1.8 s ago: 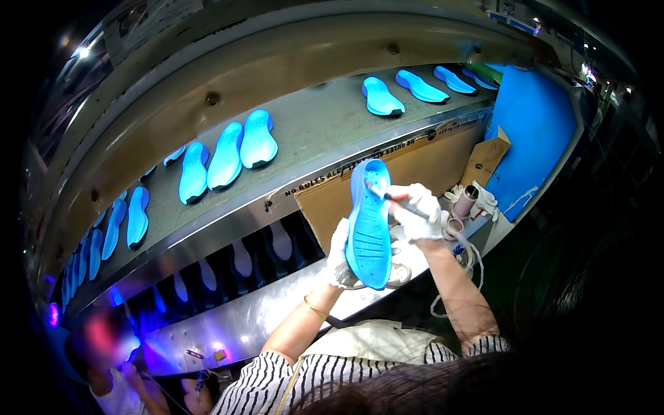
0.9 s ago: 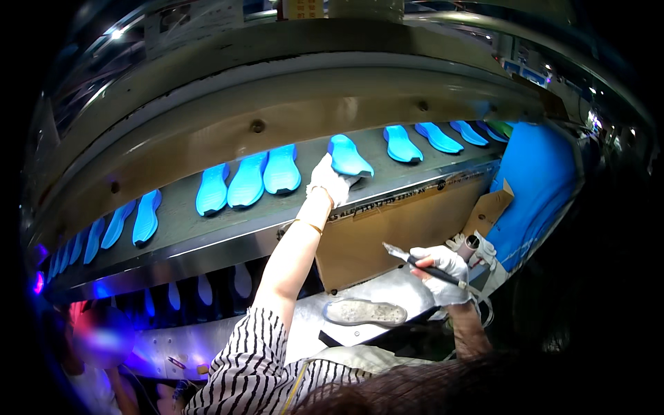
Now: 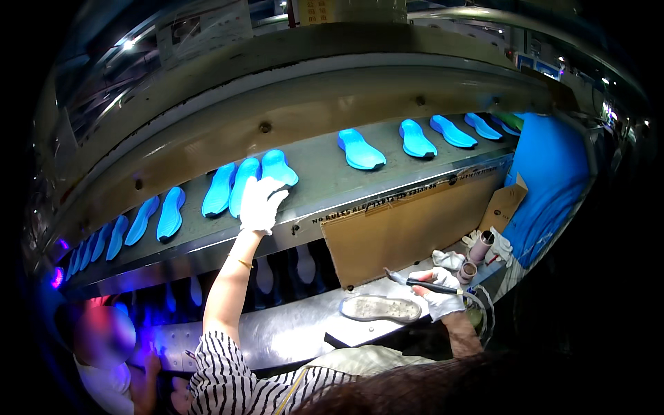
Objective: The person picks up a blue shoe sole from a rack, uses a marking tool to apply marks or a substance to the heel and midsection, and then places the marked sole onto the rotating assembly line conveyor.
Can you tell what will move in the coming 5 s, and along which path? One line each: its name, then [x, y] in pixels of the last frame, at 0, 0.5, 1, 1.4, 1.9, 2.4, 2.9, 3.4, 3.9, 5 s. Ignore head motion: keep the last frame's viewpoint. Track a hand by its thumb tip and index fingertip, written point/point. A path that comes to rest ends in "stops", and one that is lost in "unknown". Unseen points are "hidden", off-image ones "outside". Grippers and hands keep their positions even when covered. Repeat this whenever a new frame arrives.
blue shoe sole: [278, 169] [304, 299] [362, 302] [361, 306] [357, 312] [349, 276] [329, 258] [371, 268] [373, 273] [385, 305]
black applicator brush with hose: [421, 284] [429, 285] [404, 270] [386, 291] [389, 322] [385, 318] [394, 309] [401, 311] [399, 306] [414, 287]
left hand: [283, 194]/[281, 185] [256, 222]/[274, 240] [327, 266]/[365, 260] [325, 268]/[366, 264] [323, 277]/[372, 281] [317, 273]/[374, 272] [299, 258]/[358, 246] [357, 257]/[378, 261] [378, 253]/[385, 258] [364, 278]/[394, 284]
right hand: [416, 288]/[421, 279] [416, 285]/[423, 277] [388, 269]/[396, 264] [372, 291]/[379, 282] [376, 323]/[381, 316] [374, 320]/[378, 316] [378, 317]/[383, 310] [383, 323]/[384, 316] [381, 320]/[383, 316] [400, 287]/[408, 281]

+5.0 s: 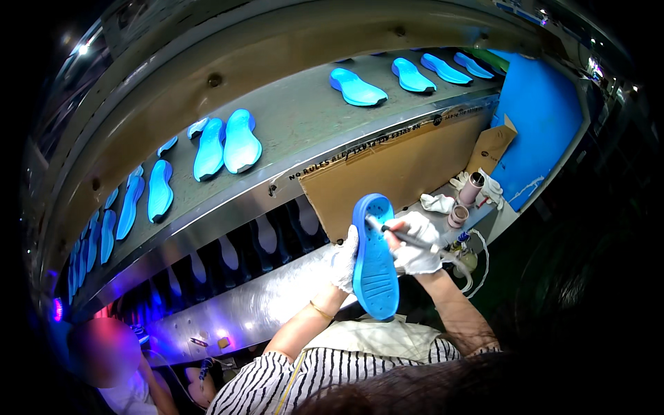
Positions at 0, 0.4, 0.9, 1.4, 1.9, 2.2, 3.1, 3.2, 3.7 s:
blue shoe sole: [375, 256] [364, 241] [358, 226] [361, 200] [358, 194] [359, 189] [396, 223] [399, 225] [382, 201]
black applicator brush with hose: [403, 236] [386, 265] [402, 249] [402, 256] [393, 264] [392, 267] [399, 250] [398, 249] [397, 267]
left hand: [351, 229]/[382, 233] [334, 216]/[371, 216] [321, 204]/[365, 198] [329, 208]/[371, 197] [324, 200]/[370, 189] [324, 194]/[371, 186] [379, 200]/[391, 210] [379, 203]/[389, 213] [350, 194]/[388, 198]
right hand: [388, 237]/[396, 230] [374, 259]/[378, 249] [388, 252]/[389, 246] [386, 259]/[389, 252] [383, 269]/[383, 263] [381, 278]/[384, 271] [388, 261]/[391, 254] [389, 263]/[392, 257] [385, 265]/[384, 260]

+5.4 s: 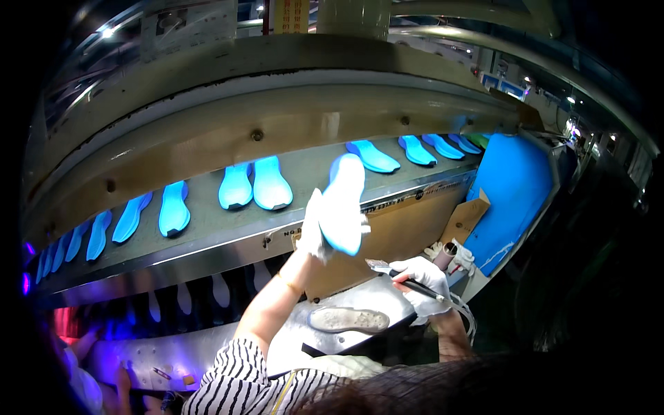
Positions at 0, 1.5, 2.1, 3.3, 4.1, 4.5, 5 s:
blue shoe sole: [342, 204] [341, 166] stops
blue shoe sole: [271, 184] [287, 308] [351, 319] [335, 301] [294, 274] [332, 283] [336, 289]
black applicator brush with hose: [409, 282] [383, 298] [383, 289] [362, 321] [364, 318] [364, 328] [363, 322]
left hand: [318, 192]/[352, 193] [251, 223]/[258, 254] [322, 283]/[358, 287] [290, 282]/[340, 282] [259, 282]/[320, 256] [302, 279]/[337, 272] [339, 266]/[345, 270]
right hand: [394, 285]/[396, 280] [373, 294]/[368, 291] [375, 282]/[375, 283] [355, 304]/[356, 300] [356, 318]/[357, 315] [354, 339]/[354, 333] [355, 332]/[350, 326]

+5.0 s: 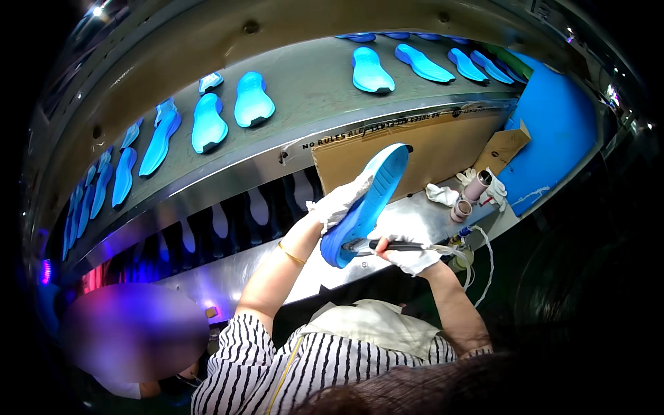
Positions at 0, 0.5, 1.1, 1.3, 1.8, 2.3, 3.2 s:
blue shoe sole: [365, 205] [357, 200] [371, 234] [380, 238] [370, 222] [383, 203] [375, 174]
black applicator brush with hose: [392, 246] [407, 245] [426, 216] [408, 235] [397, 248] [426, 233] [406, 252]
left hand: [370, 179]/[376, 185] [360, 171]/[372, 176] [356, 214]/[386, 218] [355, 214]/[381, 221] [339, 198]/[378, 198] [339, 200]/[389, 199] [334, 174]/[383, 172]
right hand: [382, 256]/[378, 249] [395, 251]/[397, 246] [413, 212]/[422, 209] [394, 230]/[402, 222] [381, 250]/[385, 240] [410, 231]/[414, 227] [386, 261]/[389, 254]

